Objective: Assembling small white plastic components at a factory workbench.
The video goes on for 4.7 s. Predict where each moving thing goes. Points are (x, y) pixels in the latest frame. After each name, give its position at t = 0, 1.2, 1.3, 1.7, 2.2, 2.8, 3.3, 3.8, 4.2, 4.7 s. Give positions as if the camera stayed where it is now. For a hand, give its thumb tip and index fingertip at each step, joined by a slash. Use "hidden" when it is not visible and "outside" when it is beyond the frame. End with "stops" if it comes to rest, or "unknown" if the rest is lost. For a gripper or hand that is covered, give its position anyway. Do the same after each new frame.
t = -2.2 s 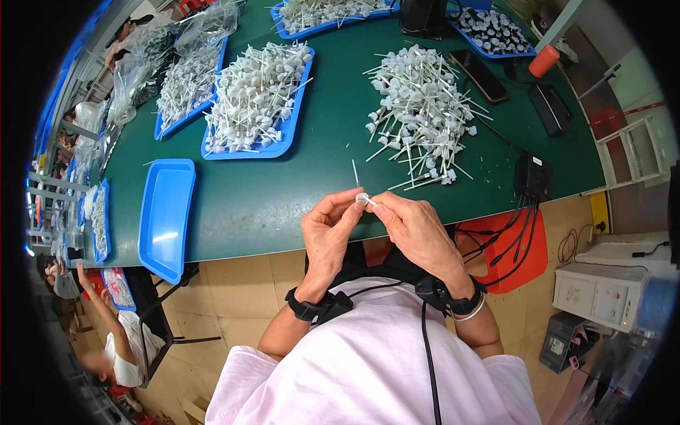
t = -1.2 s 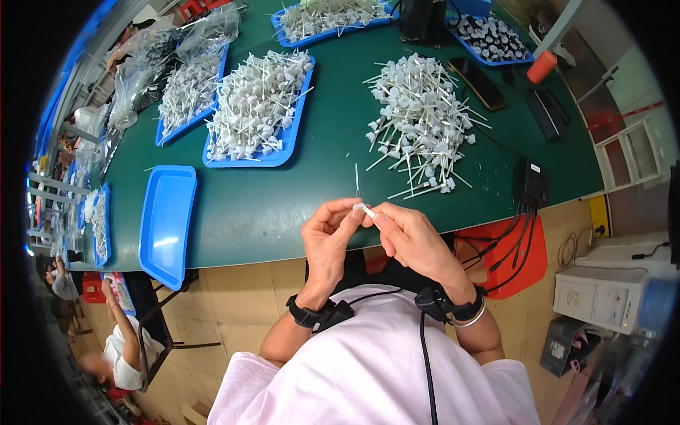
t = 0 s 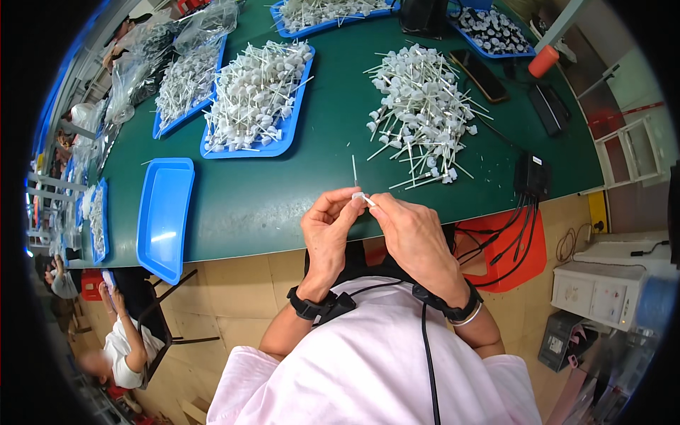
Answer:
white plastic component with thin stem: (358, 195) (351, 189) (338, 181) (222, 110) hidden hidden hidden hidden hidden hidden
white plastic component with thin stem: hidden hidden hidden hidden (394, 145) (384, 155) (347, 187) (346, 198) stops
small white-tipped scraping tool: (370, 202) (384, 197) (394, 198) (417, 199) (475, 195) (431, 189) (356, 195) (355, 201) stops
left hand: (357, 201)/(356, 190) (349, 193)/(350, 183) (334, 184)/(336, 175) (230, 108)/(226, 102) (399, 156)/(388, 157) (376, 171)/(366, 170) (346, 194)/(341, 184) (341, 207)/(346, 192) (340, 208)/(345, 192) (348, 214)/(347, 193)
right hand: (375, 210)/(377, 207) (392, 206)/(393, 198) (399, 207)/(398, 197) (422, 207)/(421, 196) (478, 202)/(476, 193) (435, 200)/(431, 184) (360, 207)/(356, 183) (362, 212)/(356, 190) (362, 212)/(358, 193) (363, 214)/(361, 200)

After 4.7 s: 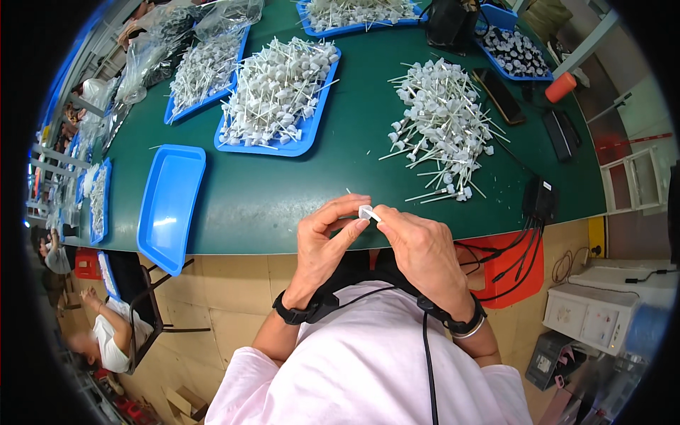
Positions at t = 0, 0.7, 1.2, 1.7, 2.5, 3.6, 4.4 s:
right hand: (381, 225)/(380, 211) (378, 219)/(373, 222) (381, 224)/(380, 210) (381, 223)/(379, 212) (381, 218)/(371, 227) (384, 227)/(385, 218) (382, 222)/(385, 218)

